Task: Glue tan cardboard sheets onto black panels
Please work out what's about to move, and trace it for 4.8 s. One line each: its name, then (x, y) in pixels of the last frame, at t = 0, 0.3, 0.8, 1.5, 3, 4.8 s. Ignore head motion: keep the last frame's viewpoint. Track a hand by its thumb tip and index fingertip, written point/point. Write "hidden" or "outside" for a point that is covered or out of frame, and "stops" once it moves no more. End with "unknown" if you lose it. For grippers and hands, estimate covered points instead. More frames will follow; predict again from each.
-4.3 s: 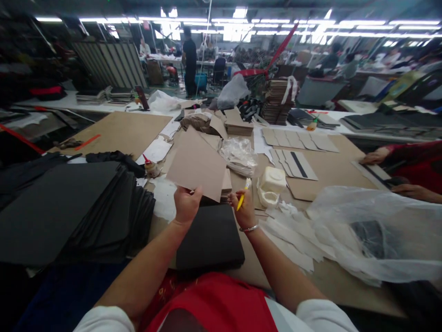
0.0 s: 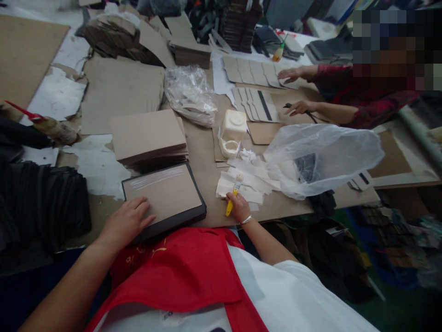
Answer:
yellow-handled glue brush: (233, 197) (238, 186) (235, 176) (193, 173) (182, 163) (210, 177)
black panel: outside outside outside outside outside (171, 190)
thin white strip: hidden hidden (222, 173) (159, 189) (159, 174) hidden
left hand: (152, 215)/(148, 207) (152, 216)/(149, 205) (190, 190)/(181, 171) (140, 190)/(144, 189) (147, 187)/(142, 172) (149, 242)/(155, 235)
right hand: (229, 200)/(226, 197) (234, 188)/(231, 184) (228, 176)/(227, 172) (181, 183)/(185, 178) (173, 174)/(171, 168) (198, 176)/(200, 174)

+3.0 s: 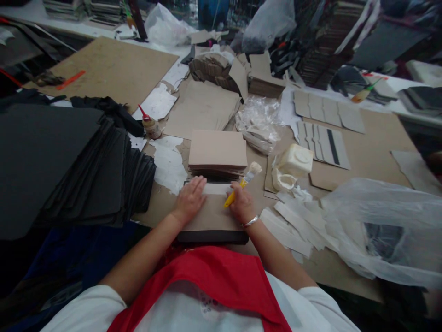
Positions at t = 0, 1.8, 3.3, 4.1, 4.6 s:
yellow-handled glue brush: (240, 185) (268, 211) (258, 129) (305, 168) (266, 197)
tan cardboard sheet: (218, 148) (218, 148) (218, 148) (219, 125) (210, 177)
black panel: (40, 161) (220, 209) (215, 215) stops
left hand: (205, 197)/(204, 182) (196, 251)/(201, 246) (225, 165)/(226, 157) (210, 150)/(213, 148) (193, 202)/(196, 191)
right hand: (228, 193)/(228, 187) (257, 206)/(257, 203) (251, 129)/(250, 130) (299, 162)/(291, 155) (250, 199)/(256, 196)

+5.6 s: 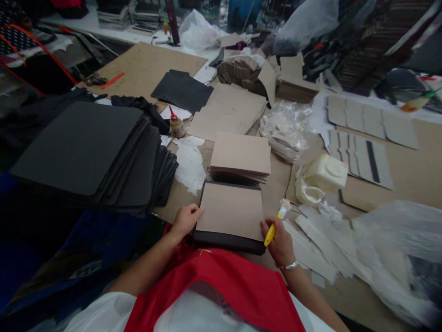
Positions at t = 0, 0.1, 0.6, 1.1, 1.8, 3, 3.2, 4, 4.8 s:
yellow-handled glue brush: (276, 224) (277, 223) (274, 222) (274, 220) (247, 199) (304, 209) (326, 241) (308, 254) (283, 229)
thin white strip: hidden hidden hidden hidden hidden hidden hidden (294, 258) (237, 216)
left hand: (203, 208)/(198, 217) (204, 208)/(198, 218) (205, 209)/(198, 219) (204, 208)/(198, 216) (213, 213)/(218, 209) (225, 221)/(229, 211) (228, 221)/(229, 211) (271, 249)/(279, 234) (213, 203)/(212, 205)
right hand: (263, 224)/(266, 222) (264, 223)/(266, 222) (263, 223)/(264, 222) (260, 222)/(263, 219) (239, 209)/(235, 203) (297, 200)/(295, 204) (317, 234)/(313, 225) (289, 253)/(295, 247) unknown

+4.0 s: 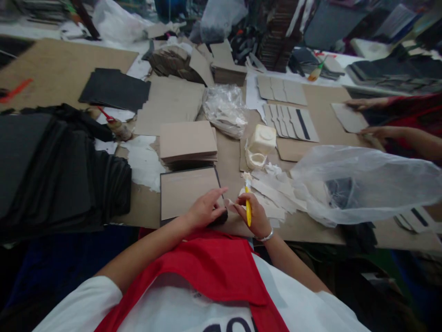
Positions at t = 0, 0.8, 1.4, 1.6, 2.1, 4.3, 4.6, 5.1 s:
yellow-handled glue brush: (248, 200) (225, 188) (207, 180) (208, 178) (214, 163) (232, 180) (221, 174) (230, 195)
black panel: (17, 166) (17, 166) (17, 166) (17, 166) (17, 166) outside outside (190, 196)
thin white strip: (232, 205) (189, 191) (182, 188) (178, 184) (182, 173) (175, 177) (175, 177) hidden
left hand: (221, 207)/(226, 194) (167, 189)/(169, 191) (174, 192)/(177, 195) (164, 183)/(167, 185) (163, 175)/(162, 181) outside outside (162, 231)/(168, 228)

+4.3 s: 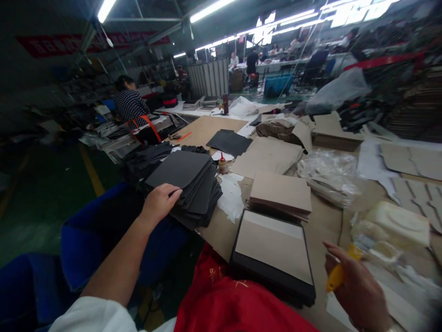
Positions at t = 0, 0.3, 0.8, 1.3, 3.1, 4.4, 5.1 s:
yellow-handled glue brush: (347, 262) (335, 247) (331, 279) (285, 226) (298, 173) hidden (326, 251)
tan cardboard sheet: (280, 192) (280, 192) (280, 192) (280, 192) (280, 192) (292, 174) (274, 245)
black panel: (178, 170) (213, 161) (272, 248) (271, 248) (271, 248) (271, 248) hidden
left hand: (179, 190)/(179, 190) (192, 217)/(196, 209) (239, 267)/(245, 267) (275, 285)/(279, 275) (291, 213)/(290, 205) (272, 183)/(272, 183) (246, 235)/(242, 235)
right hand: (319, 258)/(318, 248) (319, 245)/(320, 238) (310, 270)/(319, 268) (283, 222)/(278, 226) (294, 168)/(293, 172) unknown

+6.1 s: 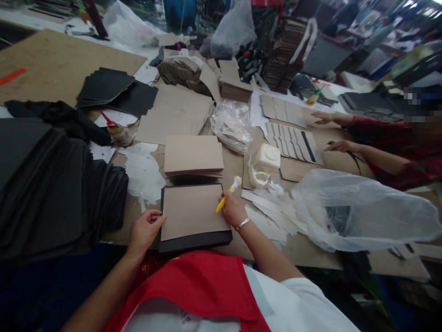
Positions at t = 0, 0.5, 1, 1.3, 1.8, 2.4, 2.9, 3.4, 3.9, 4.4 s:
yellow-handled glue brush: (228, 196) (223, 195) (201, 192) (184, 189) (260, 198) (254, 236) (230, 219) (210, 207) (219, 194) (222, 189)
thin white strip: hidden hidden hidden hidden hidden hidden (211, 224) (189, 220) (187, 194) (190, 194)
left hand: (165, 216)/(160, 215) (163, 215)/(160, 214) (171, 222)/(180, 217) (178, 227)/(180, 216) (180, 229)/(181, 217) (195, 231)/(196, 226) (214, 222)/(211, 216) (178, 218)/(186, 204) (171, 196)/(168, 189) (169, 196)/(166, 188)

